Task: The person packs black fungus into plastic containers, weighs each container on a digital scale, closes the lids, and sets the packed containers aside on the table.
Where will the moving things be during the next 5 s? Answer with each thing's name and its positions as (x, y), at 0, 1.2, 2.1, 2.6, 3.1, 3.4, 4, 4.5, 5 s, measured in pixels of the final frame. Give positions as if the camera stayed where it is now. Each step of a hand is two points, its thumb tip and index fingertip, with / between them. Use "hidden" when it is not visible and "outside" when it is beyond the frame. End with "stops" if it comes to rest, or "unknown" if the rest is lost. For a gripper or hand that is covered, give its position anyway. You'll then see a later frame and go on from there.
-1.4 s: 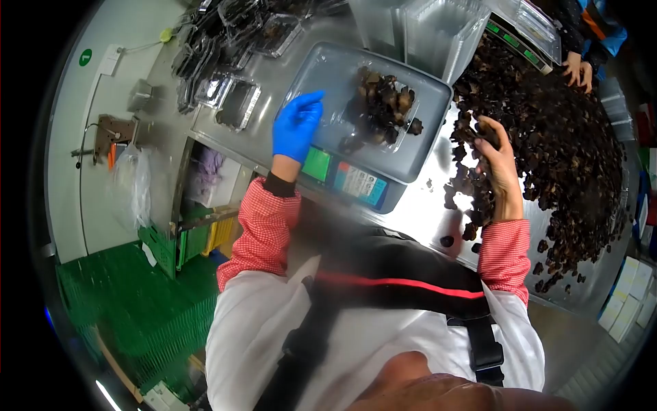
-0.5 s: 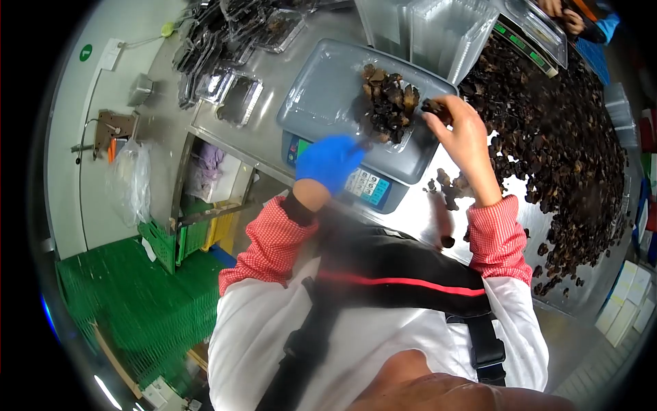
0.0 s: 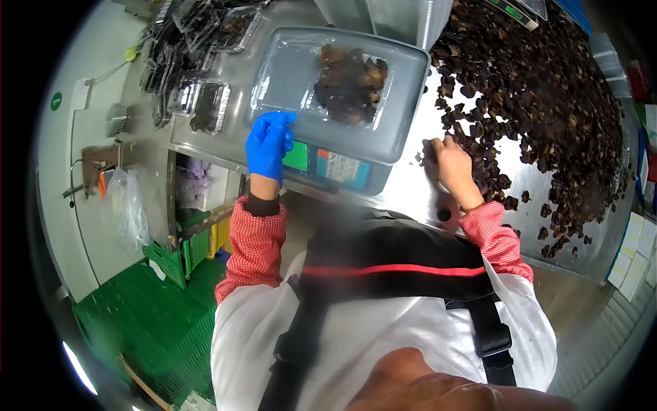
clear plastic clamshell container: (328, 82) (355, 79) (242, 39) (237, 30) stops
clear plastic clamshell container: hidden hidden hidden outside (335, 49) (315, 82) stops
handful of black fungus: hidden hidden hidden hidden hidden hidden hidden (507, 122) (364, 67)
left hand: (282, 116)/(289, 116) (353, 122)/(351, 104) (193, 87)/(201, 84) (248, 62)/(268, 55) (362, 148)/(383, 139) (444, 157)/(452, 149) (495, 118)/(501, 77) (497, 130)/(510, 106) (366, 85)/(366, 44)
right hand: (432, 148)/(440, 142) (396, 44)/(398, 44) (352, 17)/outside outside (363, 98)/(366, 93) (452, 134)/(470, 106) (524, 142)/(541, 117) (505, 133)/(518, 106) (369, 88)/(372, 36)

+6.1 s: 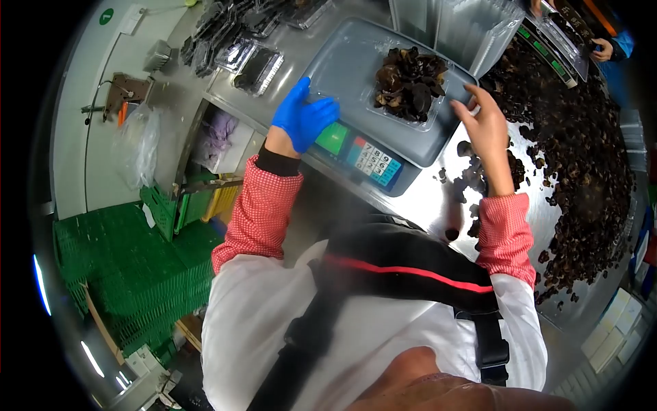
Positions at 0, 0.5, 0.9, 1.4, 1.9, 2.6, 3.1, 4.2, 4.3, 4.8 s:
clear plastic clamshell container: (385, 80) (385, 80) (382, 71) (417, 79) (393, 67) (392, 66) (392, 69) outside outside outside
clear plastic clamshell container: hidden hidden hidden hidden hidden hidden hidden hidden (468, 12) (434, 11)
handful of black fungus: (410, 82) (410, 82) (408, 83) (421, 72) (393, 64) (392, 63) (392, 65) outside outside hidden
left hand: (300, 83)/(314, 86) (301, 76)/(314, 81) (297, 72)/(325, 71) (423, 119)/(422, 100) (362, 95)/(367, 101) (337, 78)/(336, 98) (351, 60)/(346, 52) (229, 3)/(244, 4) (246, 1)/(258, 1) (379, 107)/(394, 101)
right hand: (454, 103)/(468, 89) (478, 111)/(490, 97) (434, 58)/(440, 50) (465, 60)/(469, 62) (437, 79)/(442, 85) (450, 80)/(446, 90) (443, 81)/(440, 90) (470, 23)/(482, 9) (473, 27)/(483, 24) (440, 36)/(447, 35)

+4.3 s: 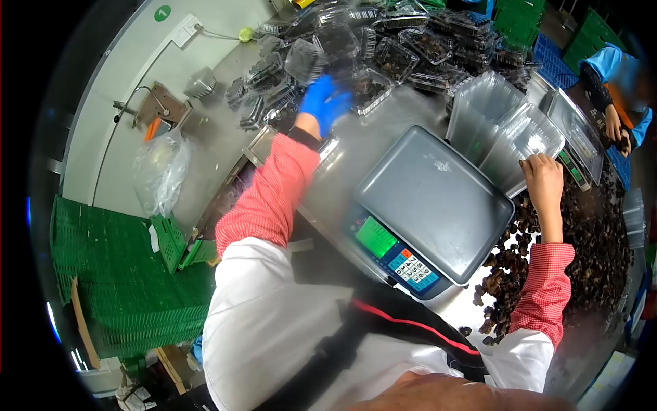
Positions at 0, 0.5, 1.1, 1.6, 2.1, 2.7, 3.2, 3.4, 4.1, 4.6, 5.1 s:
clear plastic clamshell container: (515, 132) (493, 136) (435, 195) stops
handful of black fungus: hidden hidden hidden hidden (523, 317) (520, 300) (490, 218) (472, 217) (465, 216) stops
left hand: (326, 78)/(334, 80) (444, 241)/(453, 232) (493, 306)/(504, 284) (492, 307)/(513, 274) (500, 320)/(529, 292) (509, 306)/(531, 285) (482, 239)/(506, 202) (458, 232)/(481, 197) (378, 205)/(378, 188) (375, 201)/(381, 194) (366, 200)/(373, 194)
right hand: (525, 162)/(532, 159) (507, 185)/(513, 187) (544, 314)/(563, 315) (563, 326)/(570, 330) (528, 335)/(551, 325) (520, 310)/(536, 292) (490, 238)/(513, 207) (485, 222)/(492, 205) (490, 239)/(500, 232) (502, 237)/(519, 214) (519, 244)/(523, 236)

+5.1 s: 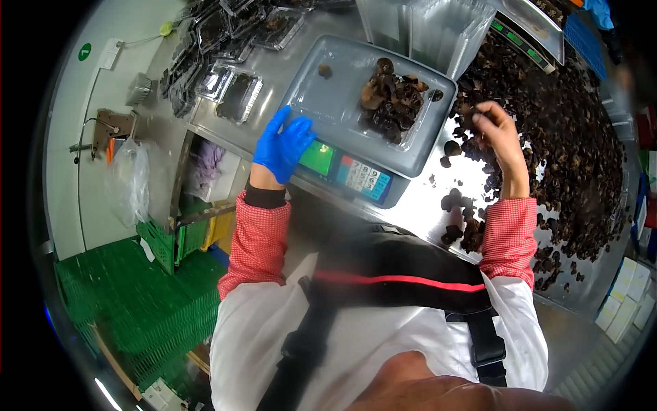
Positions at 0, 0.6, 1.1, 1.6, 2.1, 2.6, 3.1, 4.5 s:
clear plastic clamshell container: (365, 95) (365, 95) (398, 96) (380, 82) (315, 33) hidden hidden hidden
clear plastic clamshell container: hidden hidden hidden hidden hidden (434, 15) (375, 94) (358, 90)
handful of black fungus: (392, 101) (392, 101) (398, 92) (378, 78) (307, 28) hidden hidden hidden
left hand: (278, 115)/(290, 109) (277, 95)/(293, 103) (379, 117)/(378, 108) (348, 113)/(351, 117) (257, 58)/(262, 59) (286, 34)/(306, 33) (403, 168)/(410, 178) (483, 176)/(512, 138)
right hand: (472, 121)/(475, 112) (440, 99)/(447, 94) (454, 66)/(452, 64) (424, 96)/(426, 106) (381, 45)/(393, 41) (440, 14)/(443, 13) (390, 132)/(395, 120) (525, 214)/(553, 190)

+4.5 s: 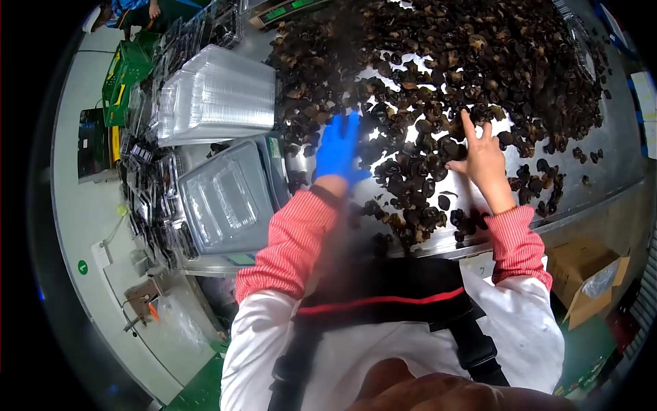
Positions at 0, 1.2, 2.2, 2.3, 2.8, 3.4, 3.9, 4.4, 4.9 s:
clear plastic clamshell container: (226, 197) (226, 197) (226, 197) (226, 197) (221, 200) (238, 185) (229, 184) (158, 197) hidden
handful of black fungus: (411, 164) (212, 197) (226, 195) (226, 195) (226, 195) (221, 197) (213, 196) (153, 201) hidden
left hand: (366, 171)/(355, 112) (219, 210)/(192, 191) (194, 261)/(194, 248) (199, 260)/(202, 247) (178, 251)/(187, 234) (224, 241)/(212, 239) (218, 238)/(222, 239) (153, 239)/(154, 235) (157, 220)/(164, 204)
right hand: (449, 165)/(462, 110) (221, 214)/(199, 180) (252, 213)/(240, 194) (249, 210)/(243, 199) (208, 176)/(210, 162) (222, 158)/(234, 165) (227, 184)/(232, 188) (175, 194)/(180, 180) (185, 136)/(190, 127)

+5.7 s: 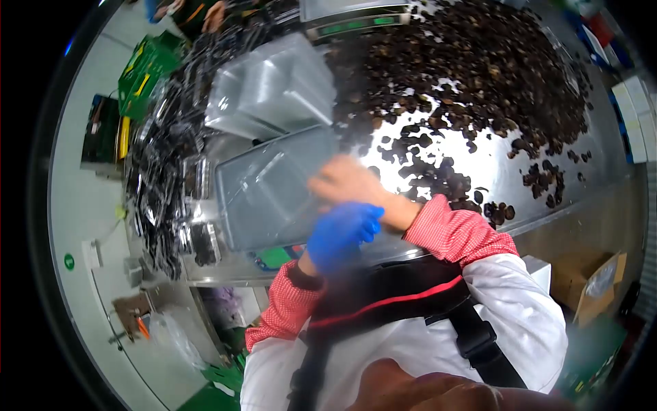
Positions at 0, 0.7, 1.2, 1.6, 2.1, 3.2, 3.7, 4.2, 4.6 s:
handful of black fungus: hidden hidden hidden (457, 154) (431, 150) (267, 197) stops
left hand: (362, 220)/(377, 209) (415, 183)/(403, 154) (448, 173)/(428, 133) (440, 170)/(437, 120) (423, 166)/(419, 125) (225, 244)/(222, 234) (258, 258)/(272, 257) (225, 260)/(243, 243) (210, 242)/(231, 230)
right hand: (330, 200)/(320, 178) (478, 102)/(486, 85) (484, 143)/(495, 111) (469, 176)/(472, 134) (434, 166)/(424, 126) (356, 177)/(348, 154) (323, 178)/(311, 160) (325, 158)/(323, 152) (322, 224)/(313, 220)

